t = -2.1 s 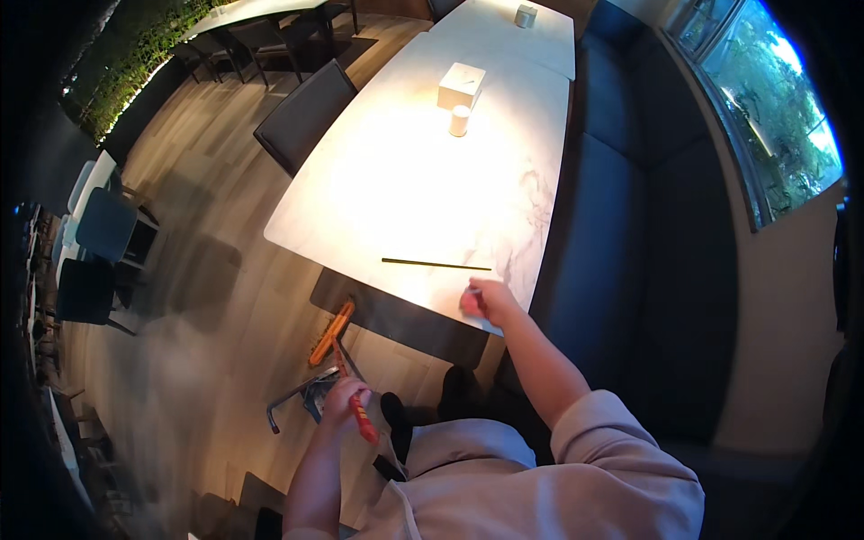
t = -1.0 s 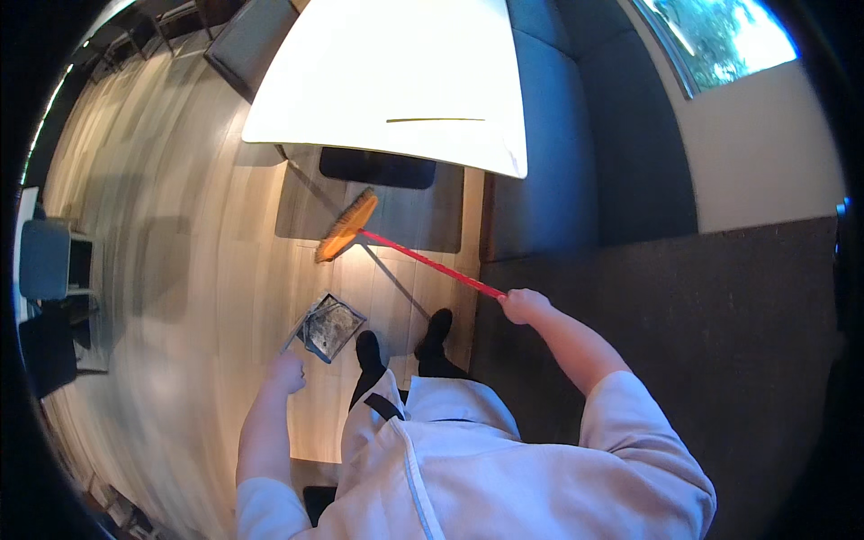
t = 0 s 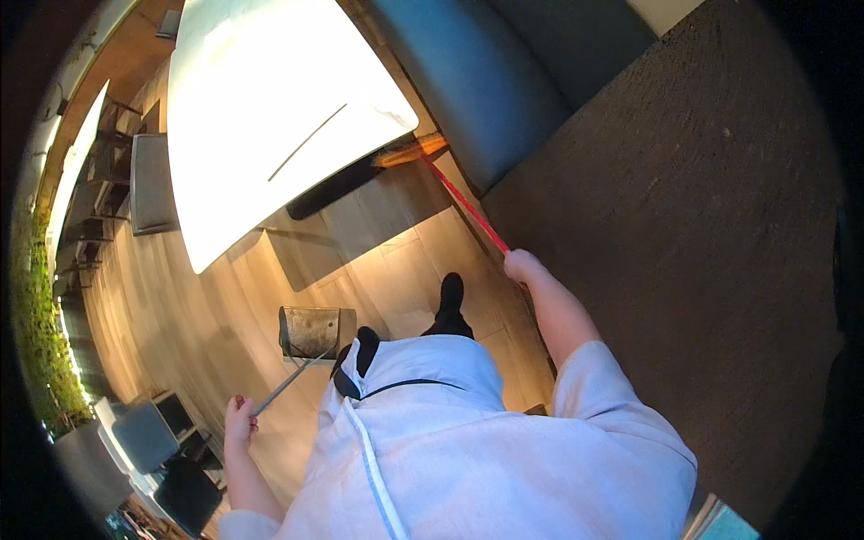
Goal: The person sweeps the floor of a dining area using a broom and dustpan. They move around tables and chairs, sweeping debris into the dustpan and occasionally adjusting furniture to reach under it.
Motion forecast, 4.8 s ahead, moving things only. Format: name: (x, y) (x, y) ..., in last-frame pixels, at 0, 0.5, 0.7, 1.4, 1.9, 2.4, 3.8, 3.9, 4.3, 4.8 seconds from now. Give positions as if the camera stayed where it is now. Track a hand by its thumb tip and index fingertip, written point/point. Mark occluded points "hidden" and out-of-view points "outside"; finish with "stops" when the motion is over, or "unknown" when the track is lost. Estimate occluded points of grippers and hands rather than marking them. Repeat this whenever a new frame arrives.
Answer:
orange broom with red handle: (456, 197) (430, 337) (410, 380) (441, 342) (319, 359) (327, 346) (330, 245) (309, 246) (195, 278) (149, 244)
long-handled metal dustpan: (312, 335) (281, 322) (268, 332) (272, 316) (255, 320) (237, 345) (259, 384) (260, 385) (268, 383) hidden
left hand: (251, 401)/(247, 403) (257, 360)/(254, 359) (265, 353)/(262, 352) (288, 335)/(286, 333) (280, 339)/(280, 336) (252, 368)/(250, 368) (256, 426)/(264, 432) (259, 419)/(267, 424) (269, 421)/(274, 423) (195, 351)/(195, 351)
right hand: (503, 260)/(511, 267) (456, 440)/(455, 461) (433, 475)/(431, 493) (466, 382)/(474, 378) (360, 420)/(380, 424) (344, 370)/(354, 371) (346, 215)/(354, 212) (318, 218)/(325, 214) (214, 250)/(222, 246) (166, 246)/(170, 246)

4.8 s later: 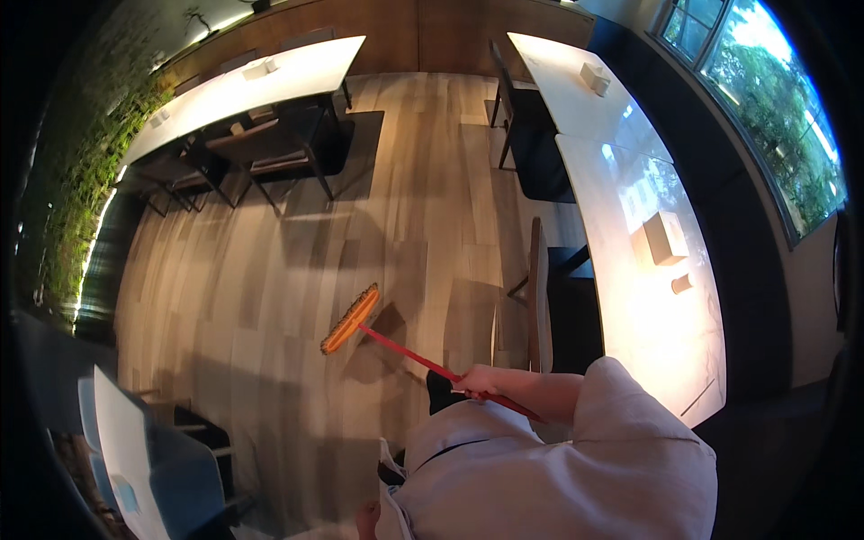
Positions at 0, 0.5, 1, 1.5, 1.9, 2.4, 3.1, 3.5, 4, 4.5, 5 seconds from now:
orange broom with red handle: (402, 351) (446, 222) (500, 189) (517, 163) (511, 161) (525, 147) (503, 78) (513, 110) (496, 193) (475, 198) (503, 183)
dark padded wooden chair: (510, 101) (510, 101) (510, 101) (510, 101) (482, 98) (472, 82) (408, 63) (407, 60) (441, 66) (484, 86) (482, 101)
left hand: (380, 502)/(374, 498) (325, 379)/(322, 381) (332, 161)/(329, 162) (454, 86)/(457, 87) (483, 64)/(492, 67) (470, 38)/(470, 40) (414, 27)/(408, 29) (420, 26)/(416, 28) (450, 31)/(449, 35) (479, 36)/(483, 39) (477, 66)/(480, 68)
right hand: (453, 388)/(460, 392) (481, 273)/(483, 278) (492, 237)/(492, 241) (505, 193)/(506, 201) (485, 166)/(487, 178) (518, 146)/(524, 160) (508, 95)/(505, 98) (524, 126)/(524, 135) (459, 188)/(449, 201) (409, 198)/(394, 211) (459, 184)/(449, 181)

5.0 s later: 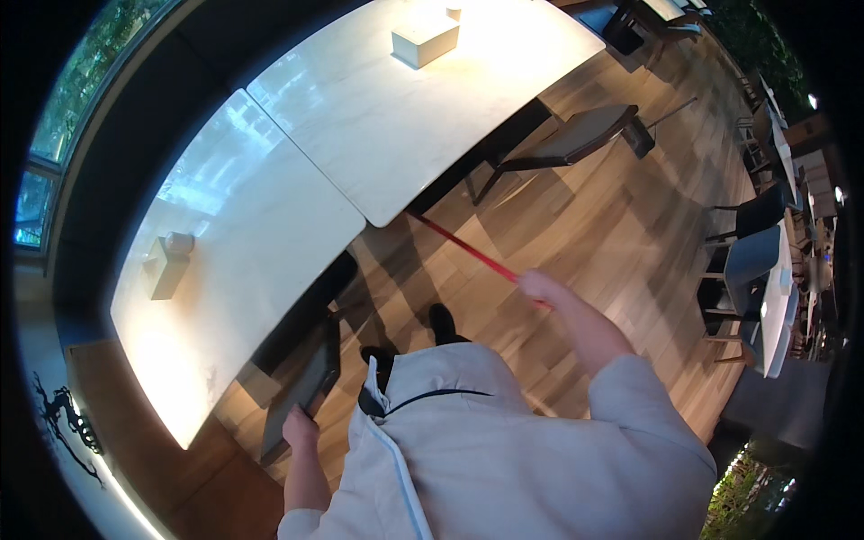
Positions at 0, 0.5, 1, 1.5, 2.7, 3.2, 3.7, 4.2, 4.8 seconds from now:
orange broom with red handle: (466, 247) (474, 272) (518, 332) (519, 323) (681, 164) (633, 125) (545, 137) (631, 129) (665, 144)
dark padded wooden chair: (570, 140) (570, 140) (570, 140) (570, 140) (591, 146) (656, 182) (622, 216) (624, 158) (588, 133)
dark padded wooden chair: (305, 381) (305, 360) stops
left hand: (304, 418)/(301, 413) (394, 455)/(380, 439) (480, 476)/(474, 472) (481, 459)/(471, 455) (585, 172)/(577, 170) (704, 255)/(693, 254) (697, 266)/(685, 268) (685, 205)/(670, 198) (604, 173)/(593, 154)
right hand: (518, 283)/(523, 296) (545, 321)/(554, 331) (618, 344)/(626, 340) (582, 304)/(587, 298) (729, 210)/(731, 219) (675, 140)/(675, 143) (590, 137)/(585, 141) (695, 139)/(700, 143) (722, 172)/(725, 179)

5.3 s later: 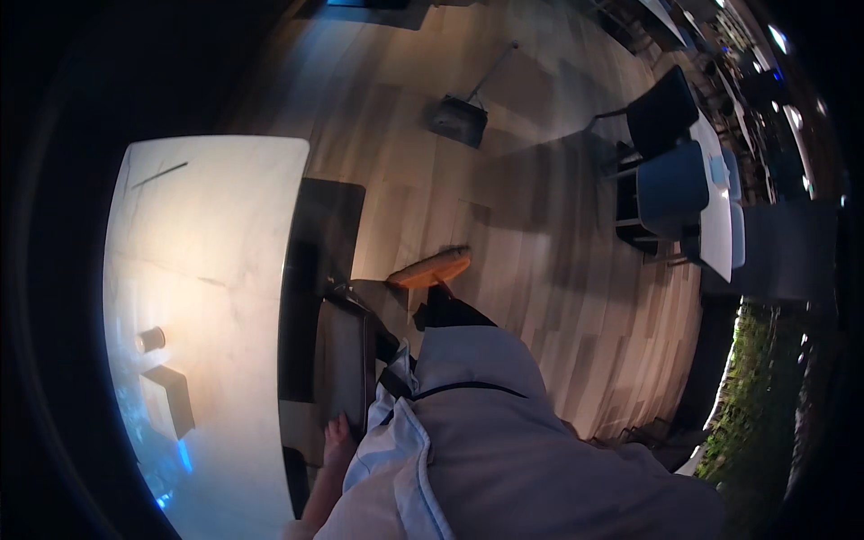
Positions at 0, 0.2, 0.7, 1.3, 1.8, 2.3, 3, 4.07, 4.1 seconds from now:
orange broom with red handle: (437, 277) (447, 282) (472, 173) (585, 143) (593, 73) (529, 14) (390, 17) (430, 15) (425, 12)
long-handled metal dustpan: (459, 120) (459, 120) (459, 120) (459, 120) (459, 120) (457, 123) (419, 164) (428, 192) (428, 191)
dark padded wooden chair: (346, 362) (347, 343) stops
left hand: (351, 432)/(341, 414) (323, 394)/(317, 381) (382, 261)/(382, 256) (446, 153)/(443, 154) (516, 44)/(502, 55) (489, 65)/(494, 68) (475, 114)/(482, 120) (443, 140)/(447, 148) (440, 140)/(444, 148)
right hand: (556, 433)/(558, 432) (539, 415)/(540, 415) (531, 232)/(534, 247) (682, 188)/(688, 199) (669, 115)/(675, 121) (594, 33)/(599, 38) outside outside outside

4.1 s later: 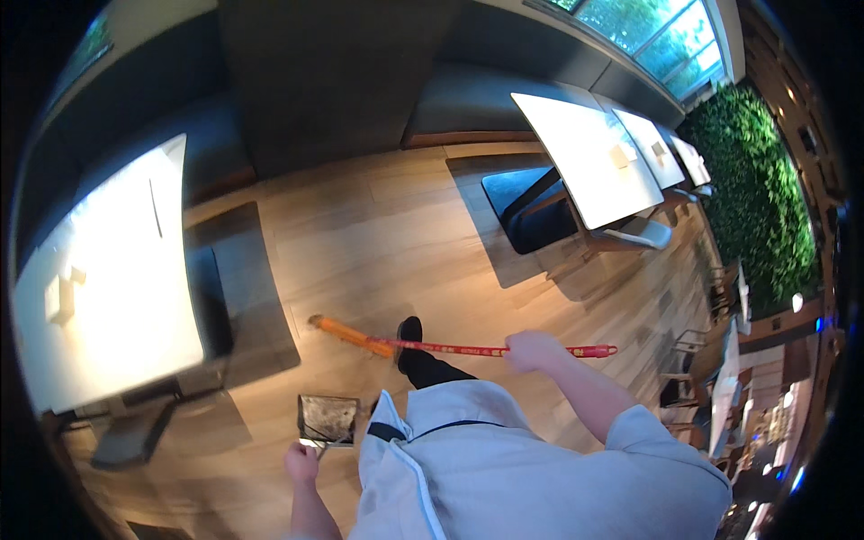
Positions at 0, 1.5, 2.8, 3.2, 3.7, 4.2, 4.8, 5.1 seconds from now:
orange broom with red handle: (439, 348) (529, 183) (392, 113) (465, 141) (519, 152) (510, 165) (478, 160) (478, 141)
long-handled metal dustpan: (328, 420) (332, 216) (307, 239) (312, 224) (337, 187) (362, 191) (348, 213) (346, 213)
left hand: (309, 446)/(307, 452) (329, 151)/(321, 155) (314, 158)/(312, 164) (313, 142)/(309, 146) (328, 120)/(323, 122) (352, 101)/(346, 103) (361, 140)/(356, 143) (374, 143)/(368, 145)
right hand: (510, 357)/(516, 353) (580, 201)/(580, 207) (427, 115)/(427, 117) (518, 150)/(525, 157) (541, 183)/(544, 194) (505, 200)/(508, 202) (514, 189)/(522, 193) (505, 147)/(508, 154)

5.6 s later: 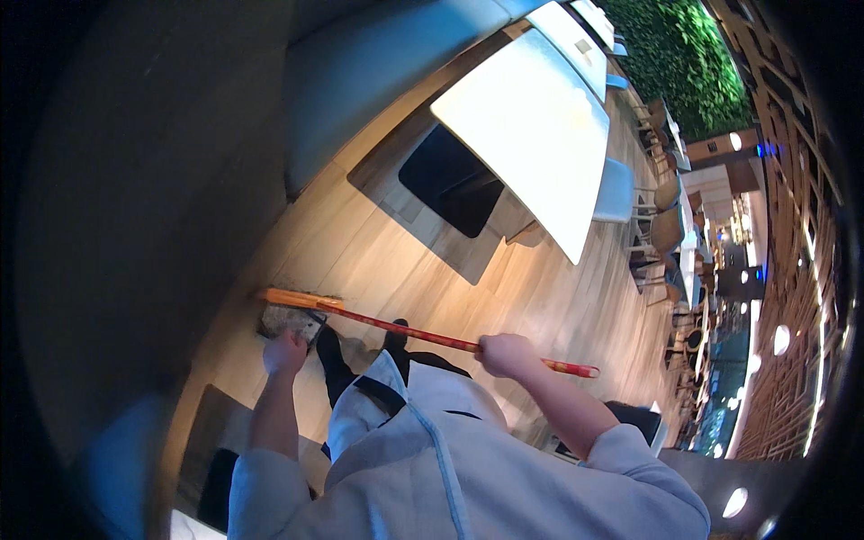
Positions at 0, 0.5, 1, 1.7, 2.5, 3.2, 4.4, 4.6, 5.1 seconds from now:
orange broom with red handle: (394, 328) (449, 256) (443, 206) (433, 113) (433, 104) (496, 45) (508, 30) (485, 45) (482, 48)
long-handled metal dustpan: (292, 323) (325, 312) hidden hidden hidden hidden hidden hidden hidden
left hand: (301, 340)/(293, 340) (286, 350)/(268, 327) (326, 244)/(322, 232) (325, 91)/(320, 89) outside outside outside outside outside
right hand: (479, 356)/(488, 354) (500, 326)/(496, 339) (498, 297)/(499, 311) (426, 208)/(420, 227) (396, 135)/(389, 141) (486, 53)/(481, 52) (502, 30)/(497, 32) (491, 42)/(488, 48) (479, 51)/(478, 58)

